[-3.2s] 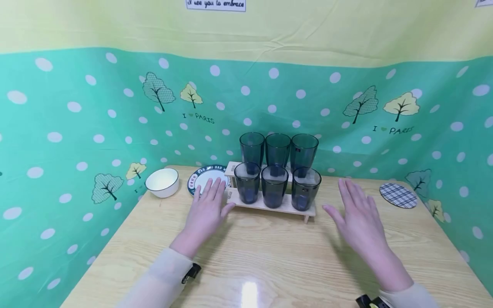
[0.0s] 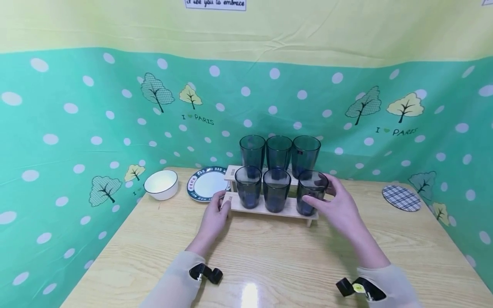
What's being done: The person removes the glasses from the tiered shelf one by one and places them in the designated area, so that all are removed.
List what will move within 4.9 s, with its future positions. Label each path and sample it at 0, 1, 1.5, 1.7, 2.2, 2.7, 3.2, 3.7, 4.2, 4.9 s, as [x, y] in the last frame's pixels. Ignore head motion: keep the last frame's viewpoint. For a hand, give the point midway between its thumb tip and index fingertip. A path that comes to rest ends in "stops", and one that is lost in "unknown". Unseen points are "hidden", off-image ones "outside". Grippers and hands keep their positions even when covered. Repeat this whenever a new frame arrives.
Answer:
dark tinted glass: [310, 192] [344, 184] [342, 190] [342, 192] stops
right hand: [312, 184] [349, 175] [348, 182] [347, 183] [346, 185] [345, 187] [350, 174] [331, 165] [298, 166] [276, 180]

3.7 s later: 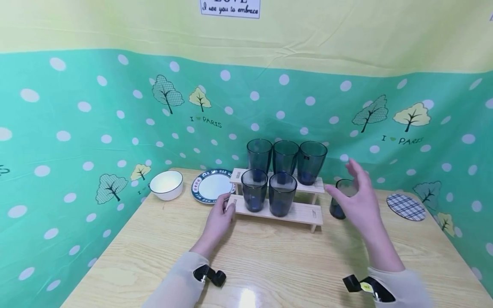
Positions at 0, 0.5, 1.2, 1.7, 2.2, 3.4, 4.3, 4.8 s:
dark tinted glass: [282, 195] [282, 195] [282, 195] [282, 195] [282, 195] [302, 198] [356, 213] [377, 215]
right hand: [338, 170] [306, 170] [282, 184] [281, 186] [281, 186] [303, 186] [360, 202] [384, 203]

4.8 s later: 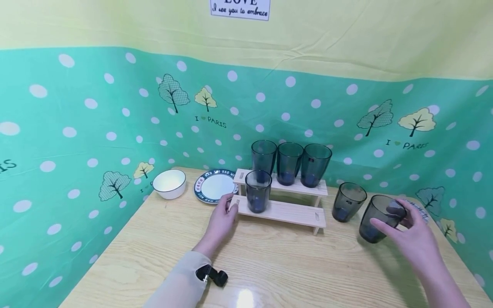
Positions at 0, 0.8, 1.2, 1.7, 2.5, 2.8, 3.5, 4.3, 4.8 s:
dark tinted glass: [381, 219] [382, 211] [378, 210] stops
right hand: [388, 207] [391, 201] [386, 201] [384, 202] [384, 187] [355, 184] [288, 183] [260, 185] [258, 183]

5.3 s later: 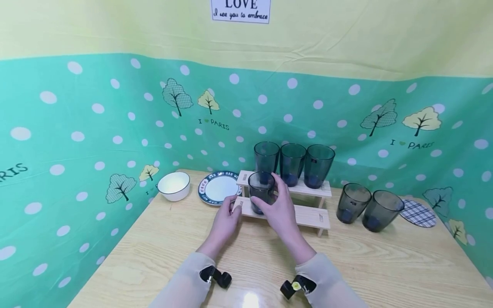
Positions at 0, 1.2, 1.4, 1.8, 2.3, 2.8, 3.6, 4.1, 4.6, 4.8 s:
dark tinted glass: [261, 193] [275, 197] [288, 199] [318, 205] [361, 214] [401, 223] [436, 227] [424, 221] [416, 218] [415, 218]
right hand: [260, 185] [275, 189] [288, 189] [319, 193] [366, 203] [407, 212] [453, 219] [440, 216] [430, 213] [428, 212]

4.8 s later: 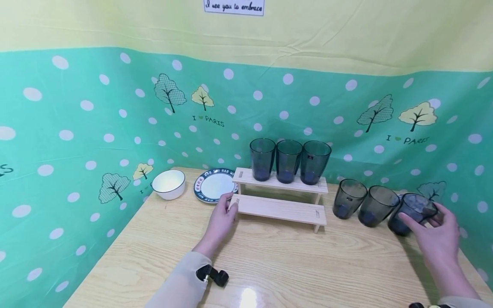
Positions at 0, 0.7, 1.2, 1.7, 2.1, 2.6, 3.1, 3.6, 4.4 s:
right hand: [423, 207] [436, 199] [402, 173] [355, 154] [331, 150] [322, 149] [317, 150] stops

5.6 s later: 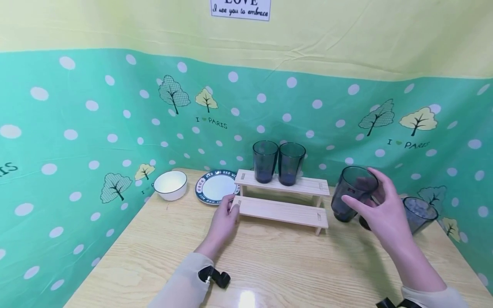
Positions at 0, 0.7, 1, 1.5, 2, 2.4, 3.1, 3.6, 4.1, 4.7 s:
dark tinted glass: [353, 192] [360, 213] [359, 219] [355, 223] [354, 224] [353, 225] [350, 227] [350, 227] [350, 227] hidden
right hand: [357, 180] [365, 203] [364, 211] [360, 215] [357, 218] [356, 219] [361, 187] [319, 160] [296, 149] [289, 151]

